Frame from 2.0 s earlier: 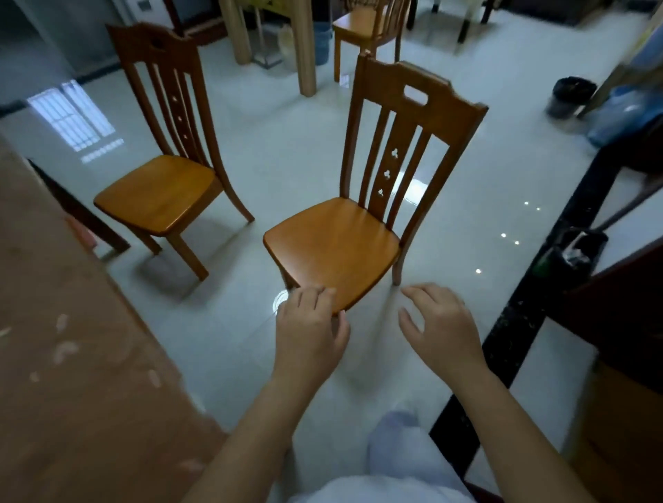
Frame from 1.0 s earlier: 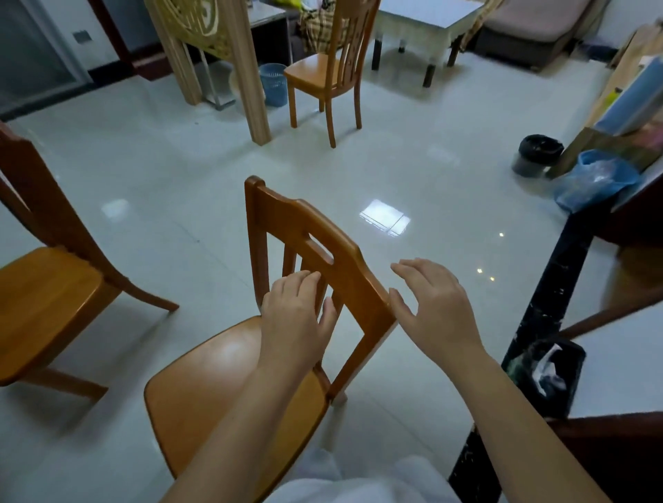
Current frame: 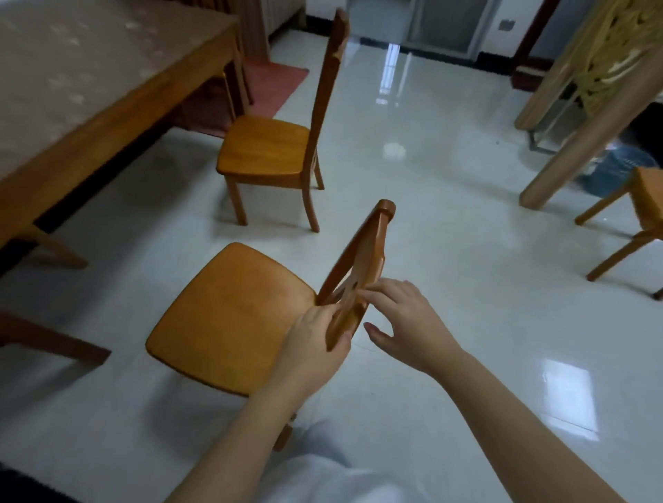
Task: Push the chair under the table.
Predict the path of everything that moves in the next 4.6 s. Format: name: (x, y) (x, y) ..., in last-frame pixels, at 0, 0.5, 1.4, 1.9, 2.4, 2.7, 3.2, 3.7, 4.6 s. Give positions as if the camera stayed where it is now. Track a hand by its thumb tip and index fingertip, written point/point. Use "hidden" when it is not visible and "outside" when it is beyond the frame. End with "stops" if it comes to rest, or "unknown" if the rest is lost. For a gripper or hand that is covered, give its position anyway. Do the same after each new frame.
wooden slat-back chair: (290, 316) (287, 322) (285, 322) (287, 314) (247, 290) (196, 262) (163, 241) (162, 237) (77, 197)
left hand: (354, 321)/(348, 302) (359, 321)/(348, 301) (361, 313)/(347, 310) (361, 321)/(355, 307) (299, 275)/(291, 261) (228, 235)/(223, 217) (167, 214)/(161, 194) (168, 219)/(164, 200) (66, 168)/(64, 156)
right hand: (366, 323)/(359, 297) (364, 308)/(352, 299) (361, 307)/(345, 305) (366, 311)/(349, 306) (303, 264)/(287, 264) (234, 221)/(221, 221) (185, 201)/(170, 203) (185, 205)/(171, 205) (83, 159)/(74, 161)

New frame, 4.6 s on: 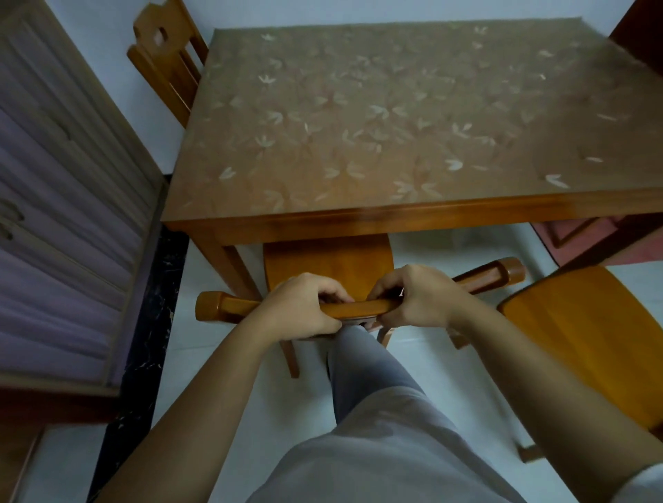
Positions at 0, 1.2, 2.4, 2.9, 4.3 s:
wooden slat-back chair: (342, 290) (332, 283) (324, 267) (343, 272) (343, 272)
wooden slat-back chair: (601, 353) (601, 353) (601, 353) (601, 353) (624, 360)
left hand: (346, 322)/(361, 304) (326, 259)/(330, 245) (288, 246)/(278, 229) (404, 439)/(391, 409) outside
right hand: (375, 320)/(366, 308) (351, 258)/(356, 254) (356, 244)/(358, 221) (486, 431)/(492, 398) outside

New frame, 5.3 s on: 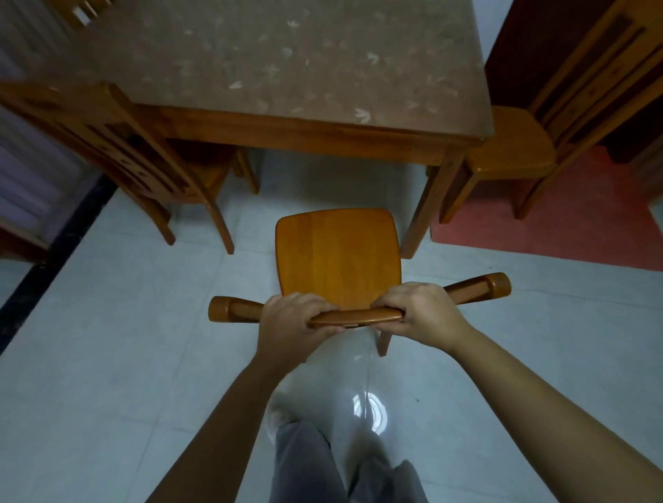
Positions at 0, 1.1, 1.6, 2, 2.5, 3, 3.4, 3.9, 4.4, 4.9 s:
wooden slat-back chair: (347, 285) (298, 184) (282, 158) (279, 132) (275, 129) (269, 130) (270, 129) (266, 129) (261, 129) (257, 125)
left hand: (348, 321)/(339, 309) (275, 162)/(278, 165) (259, 118)/(263, 123) (255, 93)/(259, 99) (247, 94)/(252, 93) (243, 98)/(246, 94) (245, 104)/(247, 97) (242, 101)/(245, 97) stops
right hand: (370, 322)/(368, 309) (293, 168)/(305, 169) (278, 127)/(292, 131) (269, 93)/(281, 102) (275, 103)/(280, 96) (272, 105)/(279, 102) (273, 107)/(280, 106) (272, 109)/(277, 105) stops

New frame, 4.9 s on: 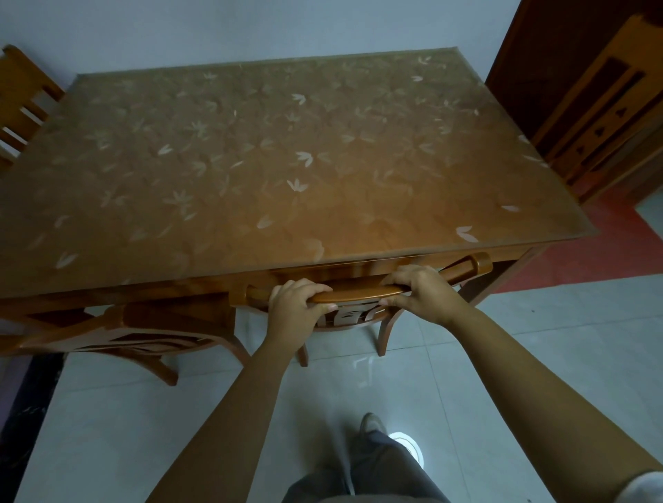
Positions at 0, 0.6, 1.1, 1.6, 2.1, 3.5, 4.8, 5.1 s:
left hand: (334, 297)/(329, 283) (332, 303)/(328, 291) (329, 306)/(325, 292) (331, 303)/(324, 287) (338, 358)/(331, 337) outside outside outside
right hand: (381, 299)/(379, 286) (378, 305)/(377, 291) (375, 309)/(375, 295) (376, 307)/(375, 292) (407, 346)/(410, 321) outside outside outside

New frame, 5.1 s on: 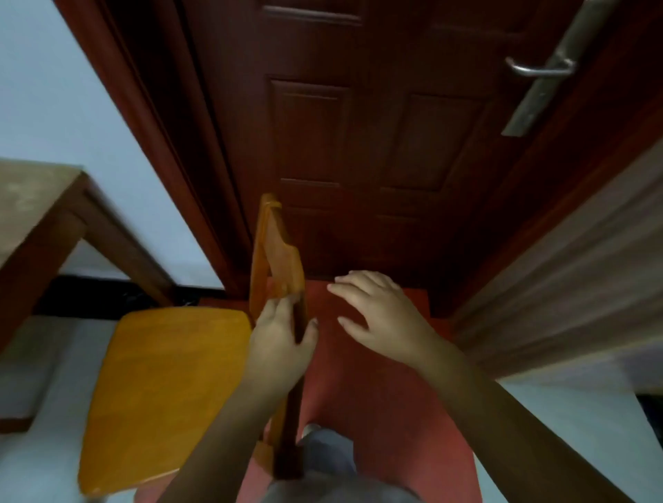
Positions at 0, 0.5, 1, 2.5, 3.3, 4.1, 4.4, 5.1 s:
wooden slat-back chair: (223, 358) (232, 346) (231, 362) (221, 361) (196, 362) (114, 352) (118, 351) (104, 329)
left hand: (313, 316)/(300, 289) (305, 318)/(289, 314) (310, 316)/(291, 327) (316, 318)/(302, 314) (263, 344)/(253, 331) (101, 335)/(86, 326) (100, 330)/(86, 326) (62, 304)/(48, 297)
right hand: (340, 317)/(331, 284) (305, 297)/(279, 287) (305, 304)/(292, 297) (303, 306)/(290, 305) (266, 322)/(255, 324) (106, 317)/(101, 320) (107, 319)/(100, 319) (72, 290)/(60, 293)

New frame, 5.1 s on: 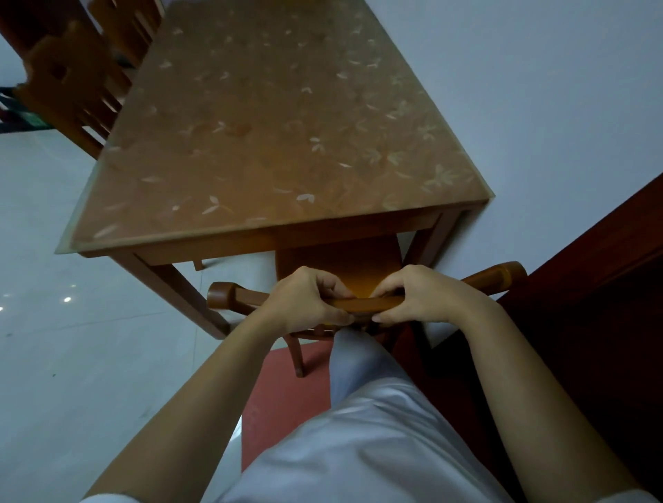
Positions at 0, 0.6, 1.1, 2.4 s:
wooden slat-back chair: (352, 296) (375, 244) (380, 221) (390, 219)
left hand: (354, 320)/(356, 306) (382, 247)/(384, 235) (390, 221)/(390, 211) (382, 212)/(374, 201)
right hand: (371, 319)/(365, 306) (395, 245)/(387, 239) (399, 222)/(394, 214) (412, 209)/(416, 201)

